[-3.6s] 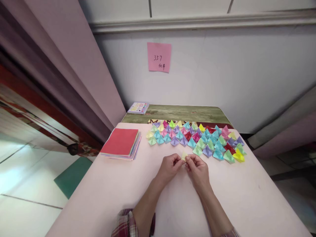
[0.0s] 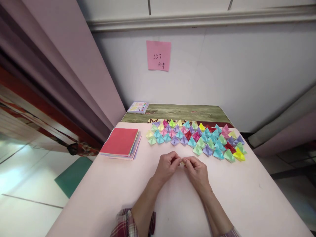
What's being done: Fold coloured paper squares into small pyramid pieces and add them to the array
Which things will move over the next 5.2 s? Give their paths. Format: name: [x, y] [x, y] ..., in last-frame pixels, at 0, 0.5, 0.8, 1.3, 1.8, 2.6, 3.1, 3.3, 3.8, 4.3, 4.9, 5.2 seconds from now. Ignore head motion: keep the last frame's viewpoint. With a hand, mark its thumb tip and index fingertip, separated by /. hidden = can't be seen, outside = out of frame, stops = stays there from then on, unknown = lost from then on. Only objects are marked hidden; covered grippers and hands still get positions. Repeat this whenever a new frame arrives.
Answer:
pale yellow origami piece: [181, 163] [179, 175] [179, 175] [189, 182] [181, 164] stops
left hand: [182, 159]/[181, 164] [174, 151]/[174, 160] [170, 150]/[168, 156] [169, 149]/[168, 155] [181, 161]/[181, 162] [174, 161]/[182, 162] [176, 160]/[177, 163] [178, 160]/[176, 164] [176, 163]/[180, 163] [178, 165]/[181, 167] stops
right hand: [185, 160]/[182, 162] [190, 156]/[188, 152] [196, 155]/[189, 157] [191, 180]/[190, 180] [184, 162]/[181, 160] [189, 164]/[184, 160] [189, 164]/[184, 161] [189, 164]/[184, 162] [187, 164]/[184, 162] [186, 166]/[182, 165] [184, 166]/[183, 167] [184, 165]/[183, 168]

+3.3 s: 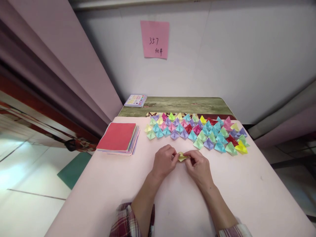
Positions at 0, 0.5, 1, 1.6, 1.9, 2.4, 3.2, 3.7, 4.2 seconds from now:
pale yellow origami piece: [182, 157] [182, 157] [181, 157] [181, 158] [181, 158] [182, 158] [179, 157] [191, 145] [189, 144]
left hand: [177, 154]/[176, 158] [175, 157]/[180, 158] [178, 159]/[181, 161] [177, 158]/[179, 160] [177, 157]/[179, 160] [176, 156]/[179, 158] [174, 157]/[180, 157] [173, 150]/[174, 147] [174, 151]/[177, 149]
right hand: [189, 158]/[184, 156] [188, 158]/[184, 156] [186, 161]/[182, 159] [184, 160]/[183, 162] [184, 160]/[183, 162] [190, 157]/[186, 149] [184, 160]/[182, 162] [195, 151]/[192, 149] [193, 150]/[192, 153]

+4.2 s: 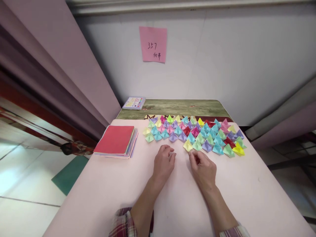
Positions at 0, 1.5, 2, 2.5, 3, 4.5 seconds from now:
red paper square: [115, 140] [114, 140] [164, 134] [170, 158] stops
left hand: [173, 154]/[175, 152] [125, 146]/[118, 144] [162, 152]/[165, 153] [163, 172]/[166, 173] unknown
right hand: [191, 153]/[191, 156] [184, 161]/[184, 162] [184, 160]/[185, 159] [186, 167]/[177, 160] [182, 165]/[182, 168] [179, 164]/[177, 160]

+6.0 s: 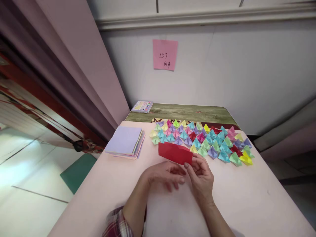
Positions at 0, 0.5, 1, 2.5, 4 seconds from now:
red paper square: [175, 153] [182, 156] [180, 152] [187, 165] [184, 163]
left hand: [186, 180]/[187, 177] [182, 156]/[181, 155] [179, 152]/[178, 155] [185, 160]/[182, 160] [180, 156]/[179, 154]
right hand: [187, 165]/[191, 160] [191, 160]/[190, 156] [192, 160]/[190, 160] [192, 160]/[197, 149] [188, 163]/[186, 160]

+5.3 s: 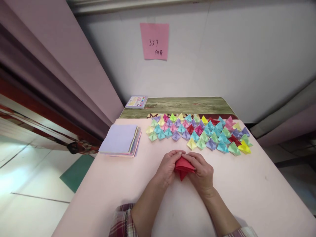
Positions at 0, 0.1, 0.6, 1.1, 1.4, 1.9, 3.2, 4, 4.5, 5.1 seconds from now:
red paper square: [184, 167] [183, 167] [173, 159] [184, 156] [184, 156] [183, 154] [180, 157] [182, 157] [181, 152] [179, 159]
left hand: [184, 153]/[184, 153] [183, 153]/[183, 152] [172, 147]/[173, 142] [179, 151]/[179, 142] [179, 151]/[183, 149] [183, 162]/[181, 147] [179, 151]/[179, 153] [180, 154]/[178, 154] [176, 155]/[178, 155] [176, 163]/[179, 163]
right hand: [188, 162]/[182, 155] [187, 163]/[180, 156] [188, 160]/[186, 151] [190, 154]/[193, 153] [193, 153]/[189, 151] [193, 154]/[189, 147] [186, 156]/[187, 155] [187, 156]/[187, 155] [189, 158]/[185, 153] [184, 162]/[183, 162]

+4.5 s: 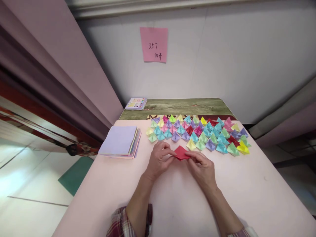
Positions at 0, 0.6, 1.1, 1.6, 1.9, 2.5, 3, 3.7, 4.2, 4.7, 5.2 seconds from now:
red paper square: [181, 153] [179, 160] [179, 160] [180, 161] [179, 157] [179, 164] [182, 161] [185, 161] [184, 161] [182, 157] [182, 156]
left hand: [176, 156]/[178, 156] [176, 164]/[179, 164] [174, 163]/[175, 160] [172, 163]/[175, 162] [178, 161]/[176, 159] [183, 162]/[180, 162] [183, 159]/[180, 163] [183, 159]/[183, 161] [183, 159]/[184, 160] [181, 157]/[181, 158] [181, 156]/[183, 159]
right hand: [188, 159]/[185, 155] [184, 163]/[183, 163] [182, 164]/[186, 162] [183, 163]/[186, 164] [182, 162]/[185, 158] [182, 161]/[182, 162] [186, 157]/[185, 159] [187, 157]/[184, 159] [188, 157]/[185, 159] [189, 157]/[187, 156] [191, 158]/[186, 155]

